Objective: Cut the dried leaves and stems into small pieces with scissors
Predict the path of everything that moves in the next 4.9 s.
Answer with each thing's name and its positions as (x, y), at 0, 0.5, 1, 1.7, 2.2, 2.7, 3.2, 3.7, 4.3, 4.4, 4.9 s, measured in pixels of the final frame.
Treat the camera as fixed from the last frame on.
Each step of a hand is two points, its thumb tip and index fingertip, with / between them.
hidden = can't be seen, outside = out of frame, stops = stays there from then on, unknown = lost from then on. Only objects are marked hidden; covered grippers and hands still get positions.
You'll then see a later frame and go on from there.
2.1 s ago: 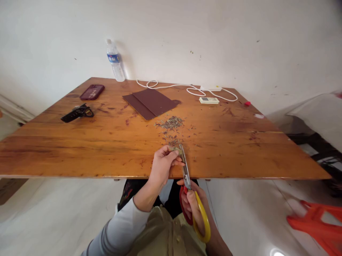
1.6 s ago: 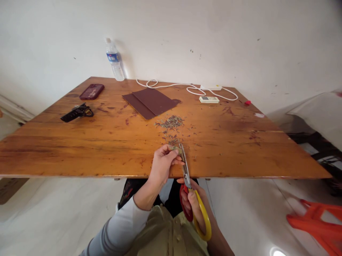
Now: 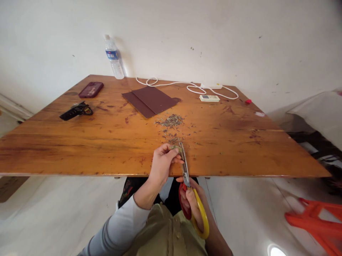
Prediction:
right hand: (185, 187)/(178, 182) (185, 186)/(177, 184) (186, 186)/(177, 182) (187, 186)/(177, 183) (188, 187)/(179, 183) (186, 186)/(180, 185) (192, 189)/(180, 184) (192, 190)/(180, 182) (191, 189)/(181, 184) (193, 190)/(181, 183) (189, 188)/(180, 183)

